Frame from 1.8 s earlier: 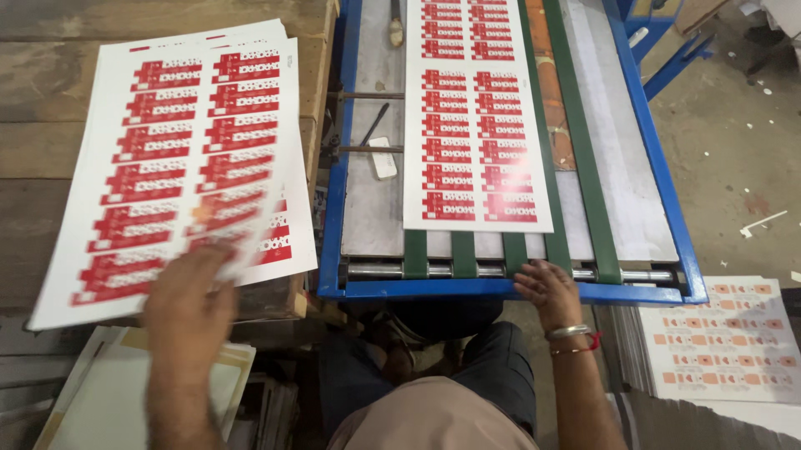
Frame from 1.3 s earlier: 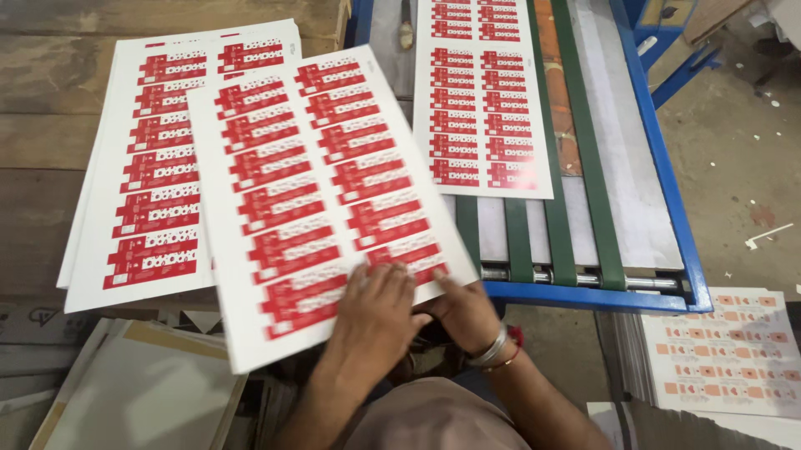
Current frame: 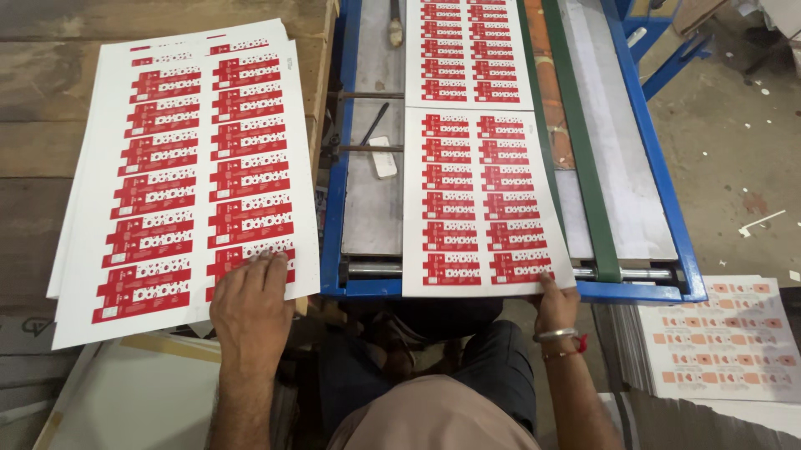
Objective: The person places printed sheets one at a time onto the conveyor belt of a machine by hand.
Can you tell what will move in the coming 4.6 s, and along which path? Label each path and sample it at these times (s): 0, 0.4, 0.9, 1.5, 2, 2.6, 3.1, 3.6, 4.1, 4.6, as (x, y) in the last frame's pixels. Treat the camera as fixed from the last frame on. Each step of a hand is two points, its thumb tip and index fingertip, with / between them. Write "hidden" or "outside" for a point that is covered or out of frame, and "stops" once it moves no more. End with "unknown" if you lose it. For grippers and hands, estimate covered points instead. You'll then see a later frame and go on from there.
white sheet with red print: (482, 200) (476, 172) (460, 41) stops
white sheet with red print: (199, 185) (192, 185) (198, 187) (386, 191) (480, 209) (483, 199) (474, 164) (469, 122) stops
white sheet with red print: hidden hidden hidden (184, 168) (189, 170) (196, 180) (190, 185) (194, 182) (286, 227) (477, 190)
left hand: (282, 282)/(280, 257) (286, 281)/(282, 257) (266, 278)/(268, 242) (336, 288)/(309, 248) (279, 266)/(281, 248) (289, 278)/(276, 248) (283, 279)/(274, 248) (265, 293)/(269, 249) (419, 317)/(398, 268) (277, 261)/(275, 233)
right hand: (544, 273)/(544, 266) (538, 245)/(532, 246) (486, 271)/(474, 260) (507, 253)/(503, 243) (559, 290)/(560, 282) (552, 271)/(551, 264) (539, 223)/(534, 226) (532, 249)/(528, 246) (432, 270)/(416, 253) (558, 249)/(562, 243)

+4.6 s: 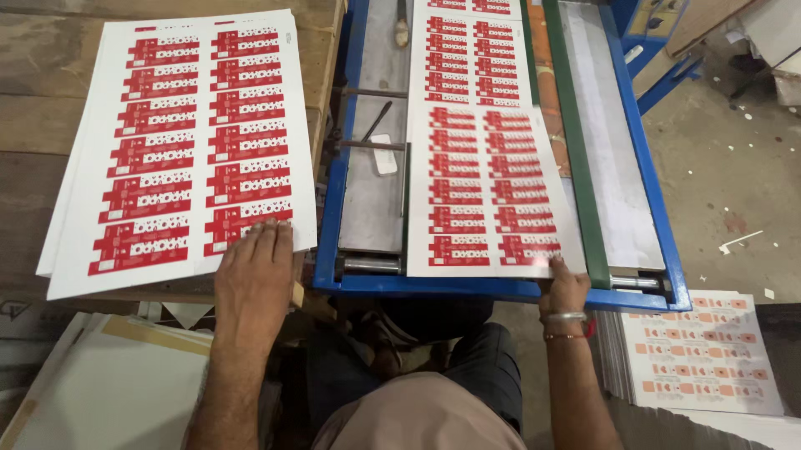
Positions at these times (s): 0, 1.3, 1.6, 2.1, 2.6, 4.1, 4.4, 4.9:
white sheet with red print: (487, 188) (491, 120) stops
white sheet with red print: (195, 150) (210, 159) (231, 168) (391, 197) (494, 207) (487, 128) stops
white sheet with red print: hidden hidden hidden (195, 151) (204, 155) (227, 168) (327, 191) (486, 188)
left hand: (282, 252)/(282, 223) (280, 278)/(282, 242) (295, 261)/(302, 225) (343, 279)/(323, 244) (287, 256)/(292, 235) (294, 267)/(300, 232) (430, 317)/(412, 268) (287, 254)/(288, 224)
right hand: (556, 255)/(560, 250) (534, 256)/(529, 254) (466, 274)/(451, 258) (507, 255)/(504, 243) (553, 290)/(553, 284) (480, 269)/(467, 256) (435, 275)/(419, 261) (556, 260)/(559, 252)

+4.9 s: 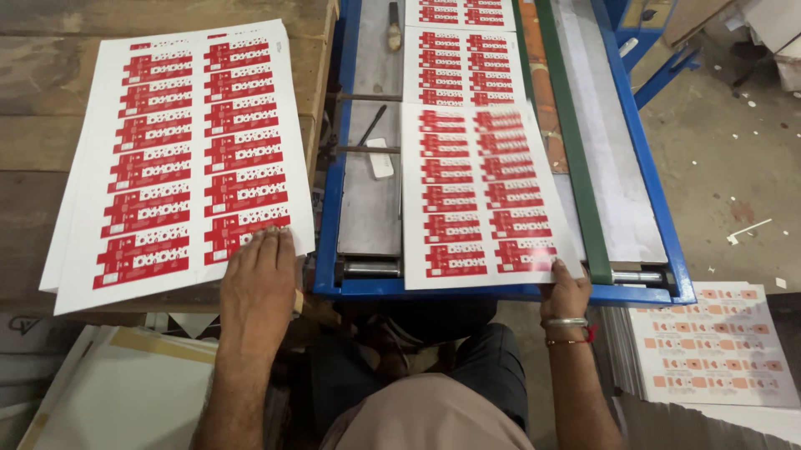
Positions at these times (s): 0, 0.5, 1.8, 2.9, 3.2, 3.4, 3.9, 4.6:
white sheet with red print: (482, 191) (480, 226) (472, 49) stops
white sheet with red print: (193, 160) (213, 164) (211, 172) (484, 222) (481, 221) (480, 206) (477, 169) (503, 21)
white sheet with red print: hidden hidden hidden (205, 162) (208, 166) (205, 168) (200, 170) (247, 184)
left hand: (283, 262)/(283, 232) (293, 273)/(285, 238) (273, 255)/(276, 223) (289, 261)/(287, 231) (282, 263)/(280, 233) (278, 260)/(280, 238) (285, 270)/(280, 239) (371, 270)/(371, 240)
right hand: (556, 260)/(559, 252) (551, 313)/(551, 306) (482, 268)/(470, 255) (554, 302)/(553, 298) (548, 302)/(549, 298) (546, 283)/(548, 276) (537, 237)/(535, 232) (436, 275)/(416, 256)

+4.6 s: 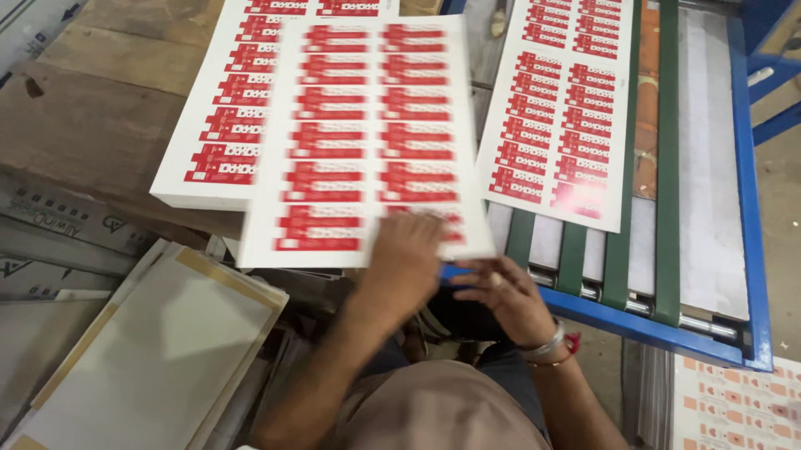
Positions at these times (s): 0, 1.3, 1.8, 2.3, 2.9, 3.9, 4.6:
white sheet with red print: (363, 140) (620, 198) (639, 155) outside stops
white sheet with red print: (235, 100) (311, 102) (315, 104) (314, 104) (304, 112) (584, 208) (575, 169)
left hand: (433, 252)/(440, 224) (358, 206)/(358, 196) (352, 216)/(350, 206) (341, 221)/(344, 193) (304, 223)/(314, 190) (351, 225)/(355, 199) (358, 246)/(357, 220)
right hand: (495, 273)/(477, 249) (593, 311)/(599, 304) (602, 264)/(599, 258) (595, 291)/(585, 285) (536, 291)/(524, 277) (617, 306)/(623, 298) (607, 253)/(603, 252)

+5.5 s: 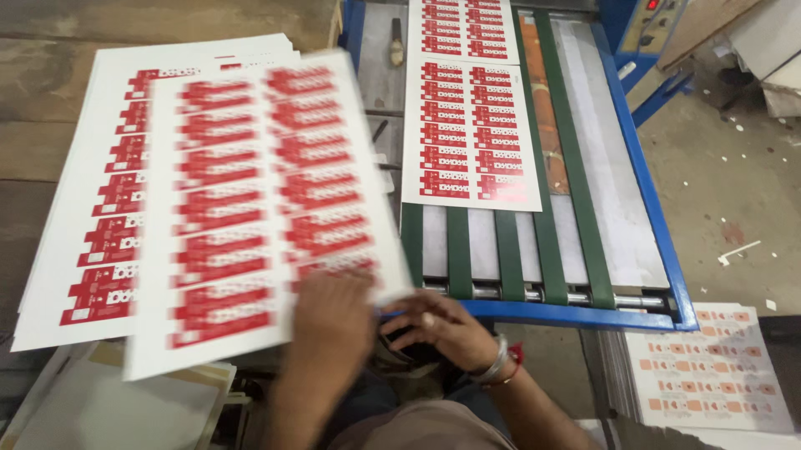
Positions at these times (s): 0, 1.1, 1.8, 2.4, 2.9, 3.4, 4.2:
white sheet with red print: (263, 206) (475, 230) (472, 176) (456, 123) stops
white sheet with red print: (115, 200) (199, 191) (196, 202) (233, 211) (407, 208) (479, 234) (476, 189)
white sheet with red print: hidden hidden hidden (101, 193) (101, 193) (199, 182) (200, 190)
left hand: (366, 307)/(369, 287) (277, 312)/(273, 273) (286, 314)/(278, 287) (346, 308)/(343, 269) (304, 299)/(284, 261) (283, 285)/(282, 270) (281, 298)/(282, 280)
right hand: (426, 317)/(397, 297) (544, 313)/(545, 308) (536, 244)/(527, 247) (435, 317)/(411, 294) (520, 263)/(519, 250) (548, 318)/(551, 311) (538, 259)/(530, 261)

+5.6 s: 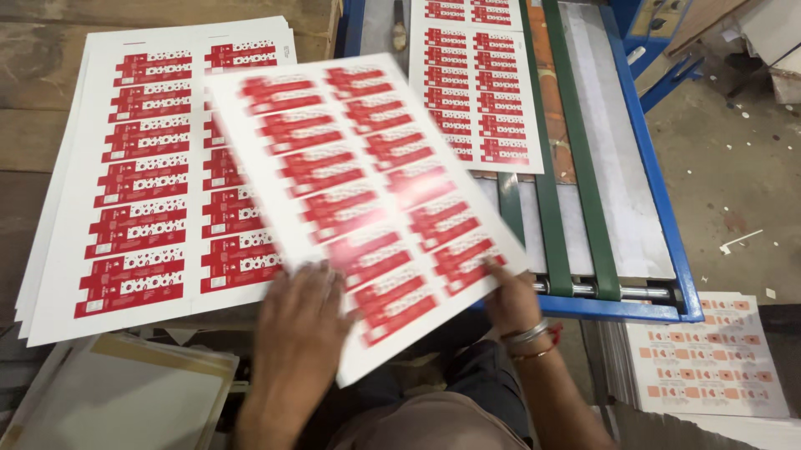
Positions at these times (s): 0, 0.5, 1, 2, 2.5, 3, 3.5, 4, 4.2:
white sheet with red print: (363, 206) (490, 217) (483, 193) (448, 46) stops
white sheet with red print: (188, 177) (188, 177) (200, 186) (263, 179) (458, 167) (488, 221) (484, 203) (480, 163) (474, 149)
white sheet with red print: hidden hidden hidden (95, 196) (95, 196) (186, 176) (201, 185) (201, 193) (196, 196)
left hand: (360, 312)/(339, 272) (289, 289)/(287, 263) (287, 296)/(288, 273) (358, 288)/(357, 249) (312, 293)/(292, 256) (287, 291)/(282, 264) (295, 302)/(285, 264) (295, 314)/(292, 275) (289, 320)/(284, 276)
right hand: (488, 258)/(488, 242) (552, 299)/(560, 288) (538, 269)/(544, 259) (453, 282)/(429, 261) (535, 251)/(546, 230) (550, 304)/(559, 288) (542, 280)/(546, 271) (537, 236)/(530, 234) (536, 245)/(531, 243)

